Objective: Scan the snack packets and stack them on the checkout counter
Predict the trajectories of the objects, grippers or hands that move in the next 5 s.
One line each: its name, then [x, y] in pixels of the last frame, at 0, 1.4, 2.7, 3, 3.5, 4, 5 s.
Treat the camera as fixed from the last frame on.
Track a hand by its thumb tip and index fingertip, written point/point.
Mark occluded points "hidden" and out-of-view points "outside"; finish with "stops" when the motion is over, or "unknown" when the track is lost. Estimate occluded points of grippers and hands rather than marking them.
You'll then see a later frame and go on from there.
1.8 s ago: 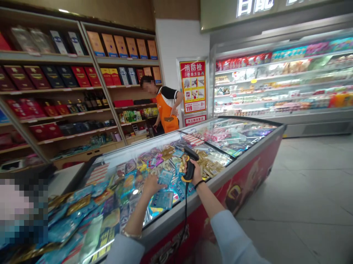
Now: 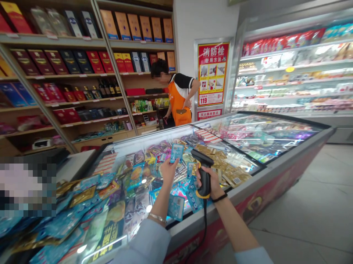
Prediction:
black and yellow barcode scanner: [204, 173] [203, 178] [198, 162] [200, 161] [192, 159] [111, 193] [103, 198]
blue snack packet: [176, 153] [172, 153] [160, 147] [160, 148] [138, 147] [21, 199] hidden
left hand: [178, 159]/[176, 163] [172, 158]/[171, 161] [162, 152]/[162, 151] [162, 152]/[162, 152] [139, 152]/[142, 154] [23, 207]/[21, 202] [55, 205]/[48, 199]
right hand: [202, 167]/[198, 169] [200, 171]/[195, 171] [194, 159]/[194, 159] [197, 156]/[194, 156] [190, 155]/[186, 156] [107, 189]/[106, 192] [104, 185]/[94, 196]

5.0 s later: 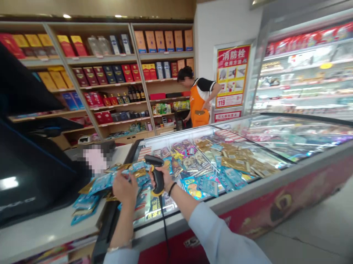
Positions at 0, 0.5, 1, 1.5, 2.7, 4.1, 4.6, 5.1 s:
black and yellow barcode scanner: [157, 173] [161, 169] [211, 157] [246, 154] [237, 155] [214, 154] stops
gold snack packet: hidden hidden hidden [210, 146] [200, 145] [181, 143] stops
left hand: [130, 173]/[123, 169] [126, 178]/[115, 170] [164, 161]/[157, 156] [218, 160]/[217, 155] [194, 146]/[191, 147] [175, 145]/[175, 144] stops
right hand: [157, 165]/[151, 171] [161, 163]/[157, 170] [212, 152]/[205, 154] [249, 152]/[243, 152] [239, 150]/[233, 151] [210, 151]/[211, 154] stops

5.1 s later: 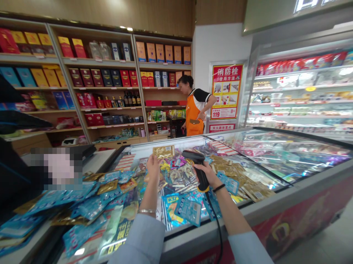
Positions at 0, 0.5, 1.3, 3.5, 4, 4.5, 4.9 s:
black and yellow barcode scanner: [199, 169] [200, 167] [116, 182] [108, 194] [108, 193] [156, 177] [222, 167]
right hand: [194, 165]/[195, 168] [195, 164]/[195, 167] [112, 177]/[113, 183] [104, 185]/[103, 191] [105, 184]/[103, 192] [154, 172]/[152, 173] [222, 162]/[217, 162]

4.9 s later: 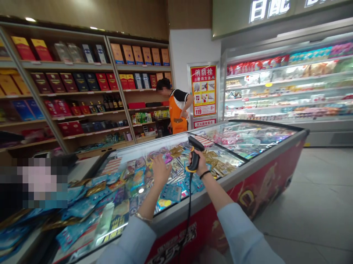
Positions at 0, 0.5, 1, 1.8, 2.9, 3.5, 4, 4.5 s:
black and yellow barcode scanner: [195, 154] [200, 156] [201, 157] [197, 162] [197, 160] [128, 169] [90, 192] [87, 196]
blue snack packet: hidden [188, 166] [185, 162] [168, 148] [173, 154] [64, 174] [19, 206] [22, 213]
left hand: [168, 163]/[163, 155] [189, 166]/[182, 165] [185, 164]/[183, 160] [168, 153]/[166, 149] [172, 159]/[171, 156] [62, 178]/[65, 175] [15, 212]/outside [14, 212]/[13, 211]
right hand: [194, 150]/[192, 151] [200, 152]/[197, 153] [201, 153]/[198, 154] [196, 156]/[193, 158] [196, 158]/[193, 158] [127, 165]/[124, 166] [86, 187]/[88, 190] [83, 191]/[83, 196]

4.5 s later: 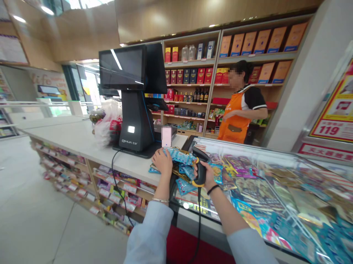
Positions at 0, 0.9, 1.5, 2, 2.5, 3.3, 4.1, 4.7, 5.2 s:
black and yellow barcode scanner: [201, 166] [249, 171] outside outside outside outside [299, 185] [297, 188] [298, 189]
gold snack packet: hidden hidden hidden [344, 218] [319, 200] [289, 179] [240, 147] [236, 147] [230, 144]
right hand: [200, 161]/[198, 164] [249, 163]/[243, 165] outside outside outside outside [294, 178]/[291, 180] [289, 180]/[287, 182] [291, 181]/[286, 182]

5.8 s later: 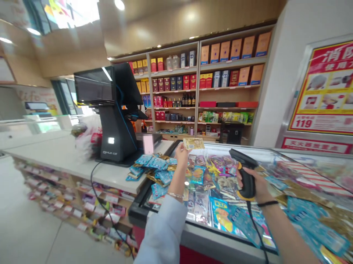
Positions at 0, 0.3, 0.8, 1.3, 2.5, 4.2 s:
black and yellow barcode scanner: [246, 174] [212, 166] [180, 173] [182, 171] [245, 174] [336, 212]
gold snack packet: [194, 144] [160, 144] [147, 158] [150, 157] hidden hidden
left hand: [188, 146]/[186, 142] [154, 146]/[152, 141] [140, 159]/[141, 160] [143, 157]/[142, 154] [205, 154]/[199, 149] [263, 181]/[258, 181]
right hand: [243, 168]/[239, 169] [212, 162]/[209, 162] [179, 168]/[177, 171] [182, 166]/[179, 170] [247, 166]/[239, 166] [340, 205]/[324, 202]

